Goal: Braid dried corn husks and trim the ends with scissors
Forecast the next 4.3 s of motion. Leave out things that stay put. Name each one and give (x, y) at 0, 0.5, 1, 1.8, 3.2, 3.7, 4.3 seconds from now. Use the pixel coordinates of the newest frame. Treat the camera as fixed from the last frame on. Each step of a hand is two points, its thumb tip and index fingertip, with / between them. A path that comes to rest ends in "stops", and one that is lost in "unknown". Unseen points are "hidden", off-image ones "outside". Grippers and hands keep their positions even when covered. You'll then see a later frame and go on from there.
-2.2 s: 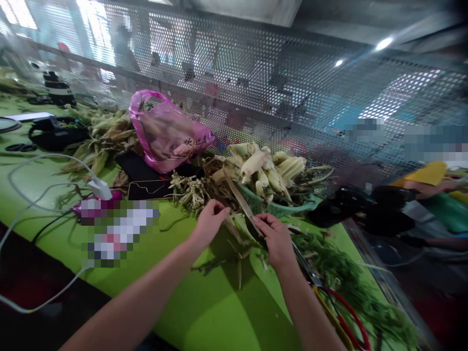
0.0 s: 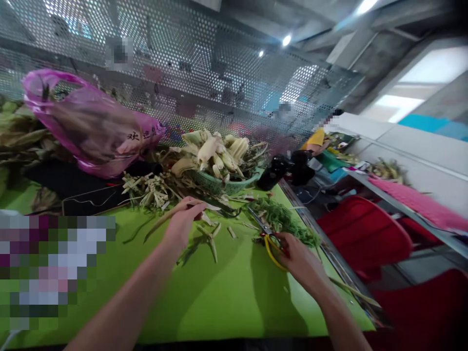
braided dried corn husk piece: (201, 211) (196, 208) (191, 203) (199, 207) (214, 219) stops
scissors with red and yellow handles: (269, 237) (254, 237) (233, 236) (224, 230) (271, 237) stops
left hand: (206, 205)/(202, 207) (202, 201)/(198, 204) (195, 195)/(191, 199) (203, 199)/(199, 203) (222, 216)/(217, 220) (223, 214)/(220, 221) (220, 219)/(217, 221)

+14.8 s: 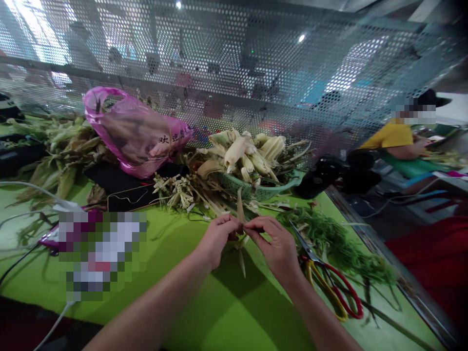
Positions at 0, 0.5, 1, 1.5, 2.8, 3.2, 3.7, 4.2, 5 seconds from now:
scissors with red and yellow handles: (316, 262) (316, 262) (316, 262) (316, 262) (292, 272) (282, 264) (283, 265) (299, 264) (322, 263)
left hand: (241, 228)/(239, 228) (248, 228)/(245, 231) (250, 225)/(247, 227) (249, 221)/(244, 226) (246, 221)/(242, 224) (252, 224)/(247, 229) (252, 225)/(246, 229) (247, 222)/(244, 225) (240, 236)/(244, 235)
right hand: (249, 229)/(248, 228) (251, 226)/(253, 228) (253, 224)/(253, 227) (254, 222)/(251, 221) (290, 281)/(277, 254) (274, 275)/(266, 253) (271, 269)/(267, 255) unknown

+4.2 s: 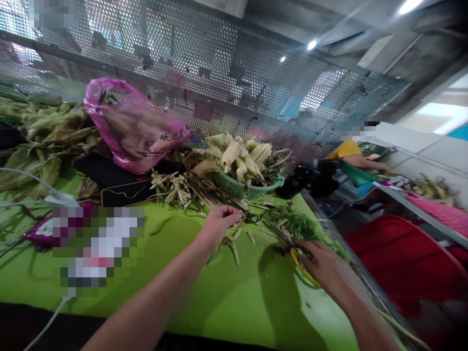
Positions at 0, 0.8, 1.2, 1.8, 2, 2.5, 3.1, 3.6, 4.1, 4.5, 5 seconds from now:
scissors with red and yellow handles: (283, 251) (299, 249) stops
left hand: (244, 215)/(241, 218) (236, 229)/(240, 227) (230, 242)/(234, 240) (233, 225)/(237, 226) (236, 227)/(239, 226) (251, 226)/(244, 222) (246, 224)/(243, 219) (251, 225)/(245, 221) (253, 227)/(244, 223) (252, 225)/(242, 223) (245, 217)/(238, 216)

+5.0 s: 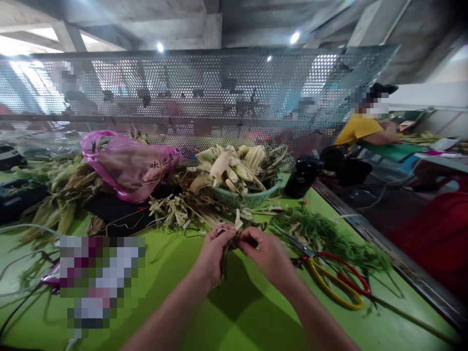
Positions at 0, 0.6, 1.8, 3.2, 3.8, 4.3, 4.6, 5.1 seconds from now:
braided dried corn husk piece: (236, 233) (243, 234) (239, 233) (241, 233) (229, 237) (222, 231) (221, 231) (227, 229)
scissors with red and yellow handles: (312, 257) (312, 257) (312, 257) (312, 257) (312, 257) (314, 268) (311, 270) (311, 270)
left hand: (237, 231)/(232, 231) (249, 237)/(242, 236) (241, 234)/(239, 238) (241, 234)/(240, 239) (234, 230)/(230, 235) (224, 223)/(223, 229) (223, 223)/(223, 228) (228, 226)/(227, 229)
right hand: (239, 242)/(240, 245) (247, 230)/(247, 232) (243, 233)/(243, 231) (247, 231)/(250, 233) (262, 236)/(258, 233) (315, 257)/(305, 249) (303, 234)/(297, 234) (284, 210)/(287, 210)

